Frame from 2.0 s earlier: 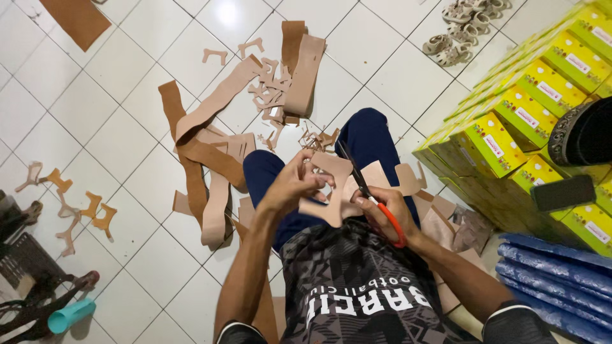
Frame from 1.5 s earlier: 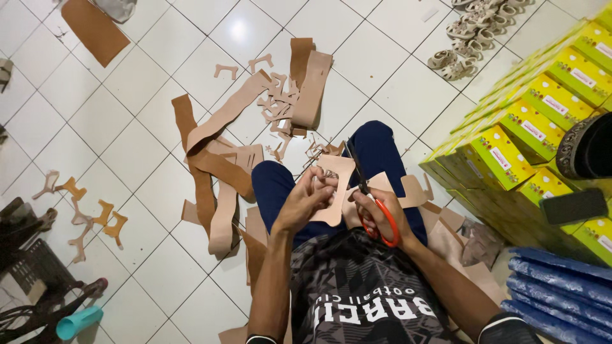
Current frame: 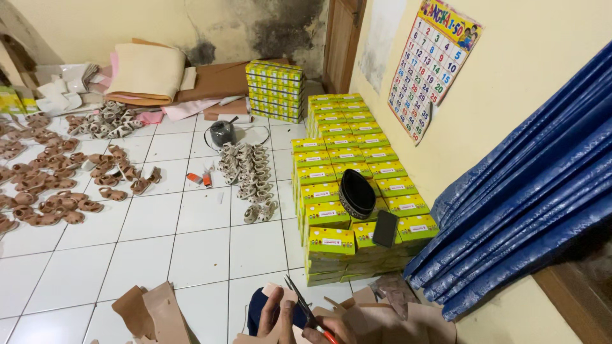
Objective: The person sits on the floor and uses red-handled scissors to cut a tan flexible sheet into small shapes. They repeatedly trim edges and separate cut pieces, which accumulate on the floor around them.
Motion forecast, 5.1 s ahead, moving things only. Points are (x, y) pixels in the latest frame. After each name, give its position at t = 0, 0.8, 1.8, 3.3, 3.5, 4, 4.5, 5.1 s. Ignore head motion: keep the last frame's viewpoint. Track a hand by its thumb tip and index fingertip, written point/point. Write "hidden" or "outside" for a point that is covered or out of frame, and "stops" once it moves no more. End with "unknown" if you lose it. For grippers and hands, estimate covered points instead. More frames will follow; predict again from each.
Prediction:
red-handled scissors: (312, 318) outside outside outside outside outside (327, 329) (336, 339)
small tan U-shaped cutout: (271, 325) outside outside outside outside outside hidden hidden
notched tan sheet: (359, 308) (359, 308) (359, 308) (359, 308) (359, 308) (359, 308) outside (268, 289)
left hand: (287, 304)/(278, 290) outside outside outside outside outside (311, 311)/(295, 297) (252, 307)/(241, 322)
right hand: (308, 333)/(308, 333) outside outside outside outside outside (323, 333)/outside outside

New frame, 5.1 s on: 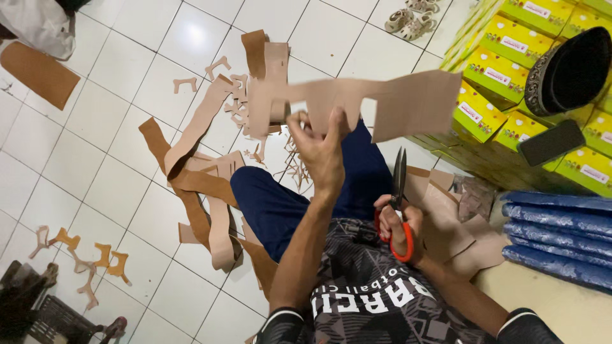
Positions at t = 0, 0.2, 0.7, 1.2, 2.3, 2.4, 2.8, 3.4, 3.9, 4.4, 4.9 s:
red-handled scissors: (397, 204) (383, 204) (359, 207) (355, 205) (367, 167) (364, 177) (345, 192) (349, 187) (336, 200) (338, 197) (345, 195)
notched tan sheet: (368, 103) (341, 144) (331, 161) (331, 168) (336, 162) (339, 161) (325, 161) stops
tan U-shaped cutout: hidden hidden hidden hidden hidden (288, 167) (267, 159) (274, 153) (297, 139) (298, 141) (325, 152)
left hand: (336, 112)/(317, 119) (323, 149)/(311, 166) (318, 173)/(310, 159) (325, 184)/(315, 169) (312, 180)/(311, 174) (311, 180)/(300, 168) (293, 171)/(289, 163) (297, 169)/(278, 148) (294, 170)/(282, 145) (296, 170)/(286, 144) (305, 176)/(305, 164)
right hand: (387, 207)/(377, 207) (373, 206)/(369, 213) (354, 211)/(350, 217) (347, 208)/(354, 222) (355, 175)/(352, 167) (353, 183)/(352, 177) (337, 198)/(334, 200) (340, 195)/(347, 204) (328, 209)/(324, 199) (329, 204)/(334, 205) (333, 204)/(336, 208)

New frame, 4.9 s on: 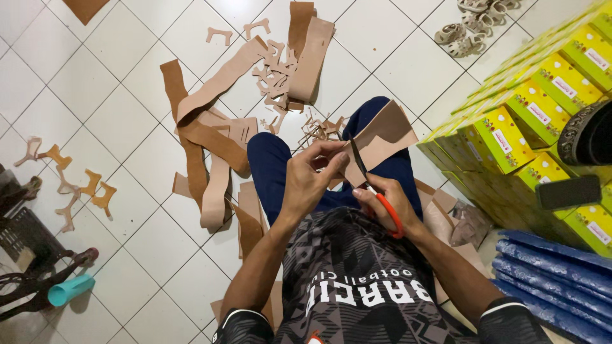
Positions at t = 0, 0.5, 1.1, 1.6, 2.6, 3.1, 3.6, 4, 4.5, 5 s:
tan U-shaped cutout: (368, 137) (363, 144) (352, 146) (356, 144) (363, 163) (368, 181) (384, 174) (392, 162) (370, 177) (333, 182)
left hand: (342, 155)/(343, 144) (345, 162)/(347, 153) (349, 157)/(340, 140) (353, 162)/(347, 139) (359, 158)/(344, 129) (350, 162)/(350, 146) (349, 164)/(347, 152) (354, 160)/(351, 149) (338, 150)/(338, 143) (334, 153)/(331, 150)
right hand: (357, 191)/(356, 196) (363, 193)/(353, 196) (363, 195)/(356, 200) (363, 191)/(358, 198) (368, 191)/(363, 195) (367, 199)/(356, 189) (369, 192)/(357, 194) (368, 186)/(370, 203) (371, 180)/(367, 193) (367, 190)/(364, 198)

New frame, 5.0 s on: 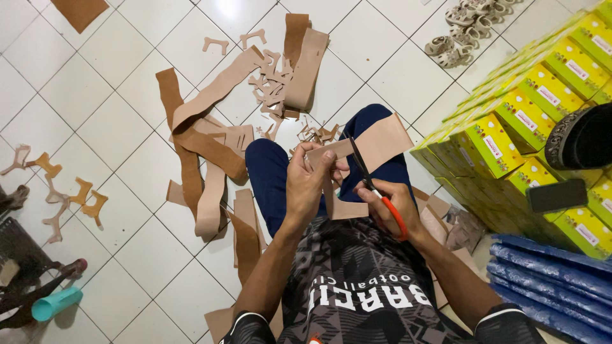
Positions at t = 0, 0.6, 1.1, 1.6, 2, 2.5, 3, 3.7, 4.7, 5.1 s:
red-handled scissors: (371, 186) (375, 192) (367, 184) (387, 164) (365, 179) (357, 189) (361, 191) (369, 188) (369, 192) (364, 190)
tan U-shaped cutout: (329, 182) (325, 188) (338, 197) (329, 199) (305, 154) (301, 153) (306, 153) (326, 174) (316, 157) (316, 154)
left hand: (330, 152)/(327, 150) (338, 163)/(335, 158) (338, 167)/(333, 163) (338, 170)/(346, 174) (330, 154)/(320, 136) (329, 155)/(316, 130) (329, 152)/(321, 133) (347, 164)/(342, 155) (339, 170)/(334, 151) (346, 171)/(340, 159)
right hand: (363, 190)/(360, 198) (363, 199)/(358, 191) (367, 188)/(355, 199) (370, 178)/(369, 168) (356, 183)/(353, 174) (351, 195)/(343, 187) (352, 195)/(353, 202) (360, 191)/(357, 201) (359, 196)/(353, 199) (353, 195)/(347, 190)

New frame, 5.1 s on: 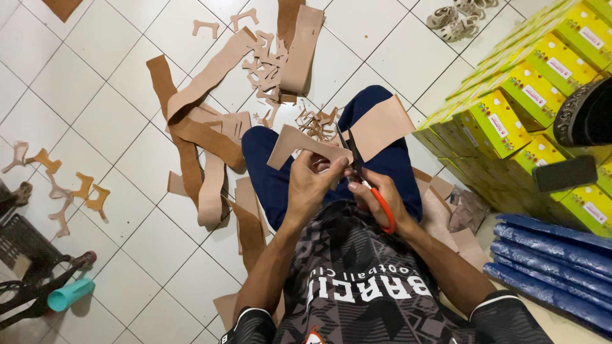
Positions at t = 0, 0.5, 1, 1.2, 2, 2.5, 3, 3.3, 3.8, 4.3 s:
tan U-shaped cutout: (311, 144) (326, 122) (337, 126) (341, 132) (343, 147) (340, 162) (357, 176) (358, 173) (356, 185) (345, 174)
left hand: (343, 160)/(336, 148) (336, 159)/(324, 129) (334, 153)/(331, 135) (341, 157)/(339, 140) (344, 153)/(339, 135) (339, 148)/(323, 119) (347, 156)/(342, 140) (349, 159)/(343, 142) (350, 162)/(332, 128) (335, 169)/(319, 137)
right hand: (351, 184)/(345, 178) (355, 189)/(348, 191) (353, 190)/(348, 189) (353, 185)/(346, 183) (353, 185)/(352, 188) (356, 189)/(357, 200) (354, 181)/(349, 183) (353, 181)/(348, 184) (359, 180)/(355, 186) (360, 187)/(355, 192)

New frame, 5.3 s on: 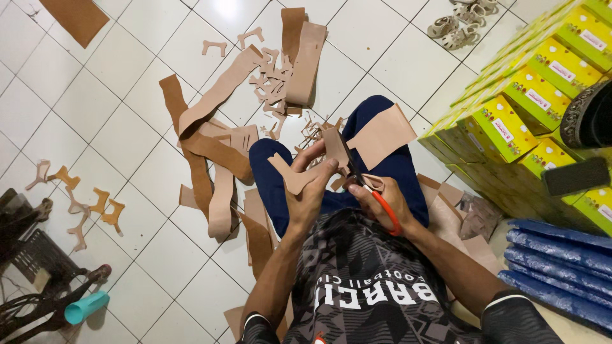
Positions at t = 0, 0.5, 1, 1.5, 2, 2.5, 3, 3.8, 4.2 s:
red-handled scissors: (363, 183) (365, 187) (369, 184) (370, 181) (392, 187) (384, 182) (372, 183) (370, 182) (363, 183)
notched tan sheet: (382, 136) (382, 136) (382, 136) (382, 136) (382, 136) (332, 96) (350, 116) (342, 130) (330, 129)
tan U-shaped cutout: (314, 172) (311, 172) (318, 173) (322, 173) (245, 92) stops
left hand: (334, 163)/(326, 144) (331, 160)/(330, 146) (340, 164)/(340, 153) (347, 161)/(345, 150) (340, 121)/(327, 103) (323, 125)/(320, 116) (339, 154)/(332, 143) (340, 151)/(335, 143) (325, 146)/(324, 138)
right hand: (352, 188)/(349, 192) (357, 193)/(358, 197) (361, 190)/(353, 198) (361, 184)/(359, 201) (384, 188)/(375, 199) (373, 185)/(373, 191) (362, 187)/(361, 191) (362, 186)/(363, 201) (361, 187)/(355, 192)

